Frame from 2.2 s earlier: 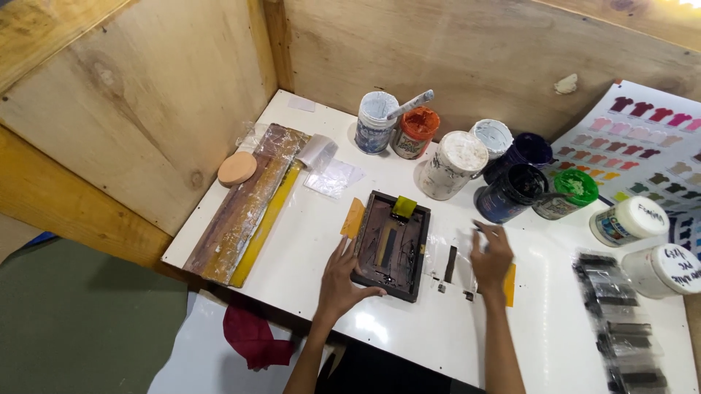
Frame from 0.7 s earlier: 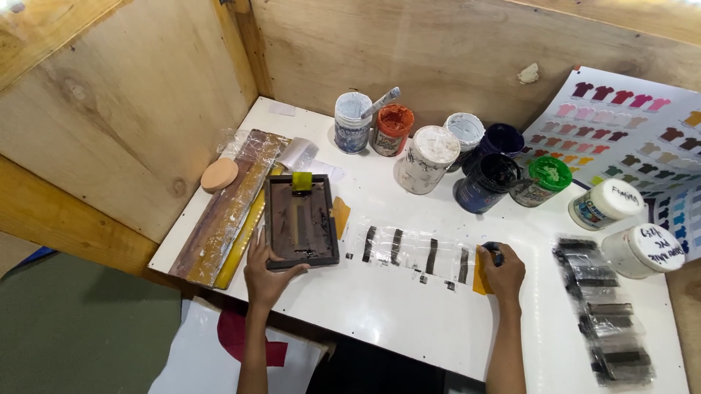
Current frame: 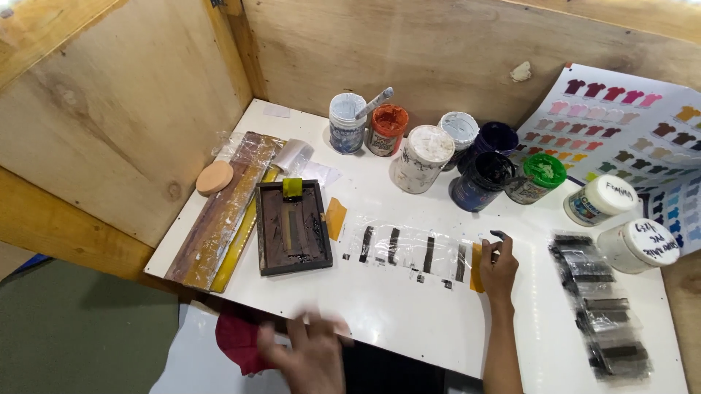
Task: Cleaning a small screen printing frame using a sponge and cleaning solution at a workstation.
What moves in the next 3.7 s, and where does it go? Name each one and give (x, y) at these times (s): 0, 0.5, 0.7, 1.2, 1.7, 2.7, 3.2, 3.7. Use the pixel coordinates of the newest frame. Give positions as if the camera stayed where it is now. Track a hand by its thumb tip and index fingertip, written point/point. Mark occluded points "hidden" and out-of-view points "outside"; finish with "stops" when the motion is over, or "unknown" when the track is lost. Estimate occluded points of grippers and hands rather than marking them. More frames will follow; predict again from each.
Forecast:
clear plastic strip with black printed bars: (413, 251) (418, 247) (420, 254) (471, 287) (584, 300) (600, 291) (599, 293) (580, 283)
left hand: (321, 338)/(301, 330) (366, 373)/(374, 386) (411, 343)/(431, 369) (399, 271)/(452, 258) (487, 233)/(528, 242) (568, 212)/(567, 211) (571, 217)/(574, 206) (547, 217)/(537, 198)
right hand: (486, 242)/(491, 240) (495, 238)/(503, 230) (502, 244)/(510, 238) (549, 292)/(580, 303) (664, 353)/outside (682, 342)/outside (674, 340)/outside (653, 362)/(680, 369)

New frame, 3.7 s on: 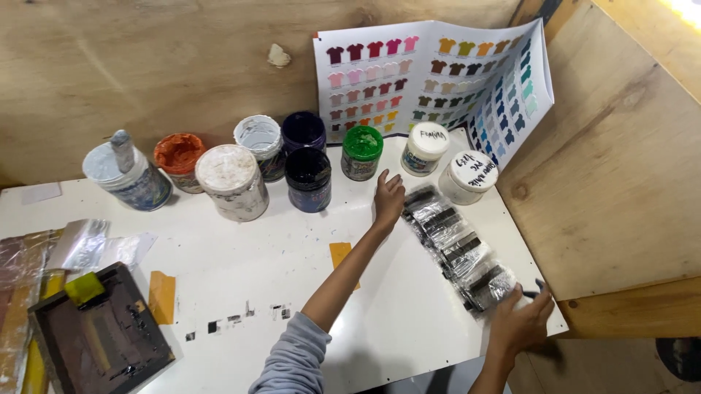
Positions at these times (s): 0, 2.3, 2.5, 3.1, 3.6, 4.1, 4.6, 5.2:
blank clear plastic strip: (79, 245) (1, 255) (6, 249) outside outside (190, 341) (239, 286) (251, 296)
left hand: (401, 187)/(387, 170) outside outside outside outside (169, 327)/(153, 275) (173, 289)/(153, 271) (184, 300)/(169, 282)

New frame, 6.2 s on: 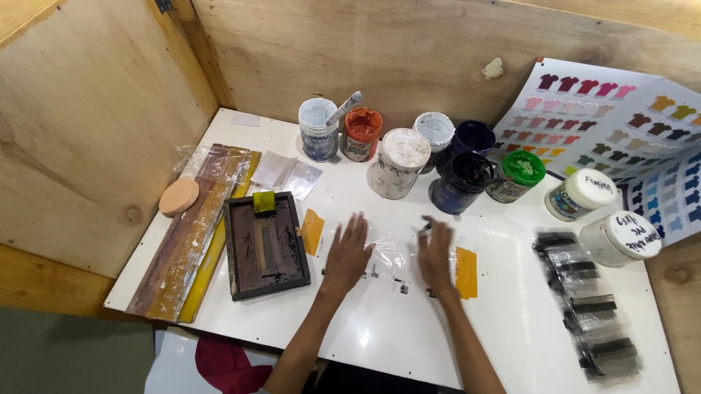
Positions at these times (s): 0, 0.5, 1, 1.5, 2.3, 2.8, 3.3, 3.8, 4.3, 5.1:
small dark screen printing frame: (267, 245) (267, 245) (267, 245) (267, 245) (267, 243) (267, 244) (266, 243) (264, 243) (341, 230) (381, 248)
blank clear plastic strip: (393, 254) (393, 259) (396, 275) (372, 288) (369, 285) (362, 282) (357, 289) (361, 290) (401, 308) (365, 308)
left hand: (375, 244)/(367, 222) (366, 249)/(362, 230) (368, 249)/(363, 233) (291, 267)/(282, 254) (270, 296)/(246, 290) (268, 295)/(245, 293) (267, 296)/(244, 295) (264, 297)/(240, 298) (330, 287)/(310, 275) (367, 303)/(347, 288)
right hand: (423, 228)/(421, 218) (438, 235)/(437, 229) (462, 231)/(465, 223) (473, 230)/(472, 226) (478, 231)/(473, 227) (477, 231)/(473, 228) (477, 231)/(472, 227) (479, 232)/(474, 228) (475, 232)/(469, 229) (437, 236)/(431, 221)

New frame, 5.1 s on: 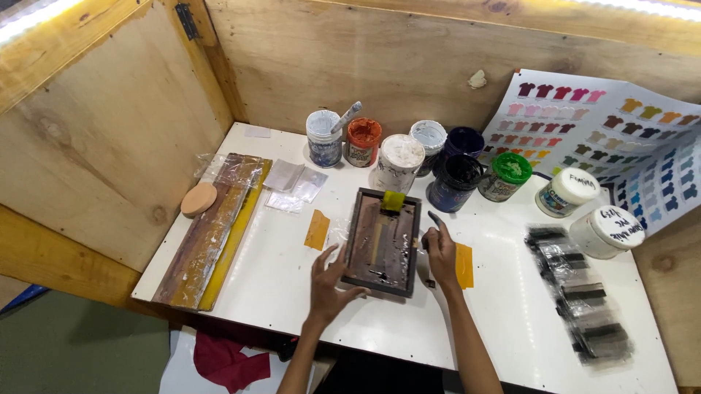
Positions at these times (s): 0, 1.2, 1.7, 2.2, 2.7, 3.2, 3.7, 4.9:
small dark screen printing frame: (382, 242) (426, 263) (447, 258) (472, 260) (391, 253) (340, 242) (338, 236) (337, 235)
left hand: (370, 289)/(352, 277) (345, 312)/(342, 306) unknown
right hand: (433, 228)/(428, 216) (456, 248)/(461, 232) (482, 249)/(490, 234) (509, 254)/(508, 250) (422, 240)/(425, 218) (373, 226)/(379, 210) (368, 219)/(376, 205) (483, 194)/(489, 195)

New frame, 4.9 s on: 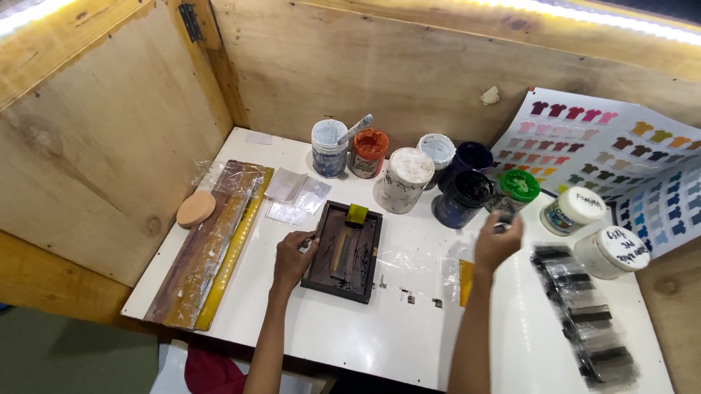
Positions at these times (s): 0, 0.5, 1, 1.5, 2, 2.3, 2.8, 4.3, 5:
long black ink spatula: hidden (496, 191) (500, 187) (501, 180) (504, 184) (521, 190) (542, 199) (383, 216) (380, 216)
right hand: (493, 212)/(499, 213) (491, 194)/(496, 188) (493, 181)/(500, 179) (490, 185)/(499, 181) (496, 187)/(506, 185) (530, 189)/(534, 190) (575, 204)/(578, 201) (400, 208)/(403, 207) (398, 206)/(400, 205)

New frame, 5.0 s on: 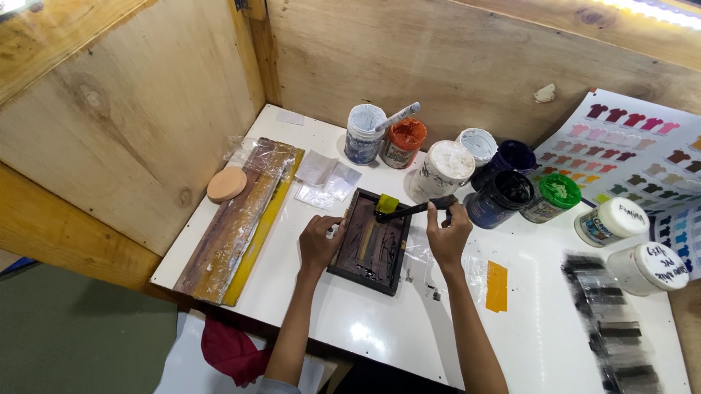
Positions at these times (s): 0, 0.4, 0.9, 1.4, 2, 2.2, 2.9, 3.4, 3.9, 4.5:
long black ink spatula: (416, 209) (416, 208) (413, 208) (415, 209) (407, 206) (407, 205) (427, 212) (449, 217) (585, 209) (556, 196)
right hand: (434, 201)/(437, 199) (433, 200)/(436, 201) (430, 200)/(433, 201) (434, 201)/(437, 203) (421, 198)/(424, 201) (419, 198)/(423, 201) (451, 208)/(452, 209) (479, 218)/(481, 219) (620, 217)/(629, 212) (549, 195)/(557, 197)

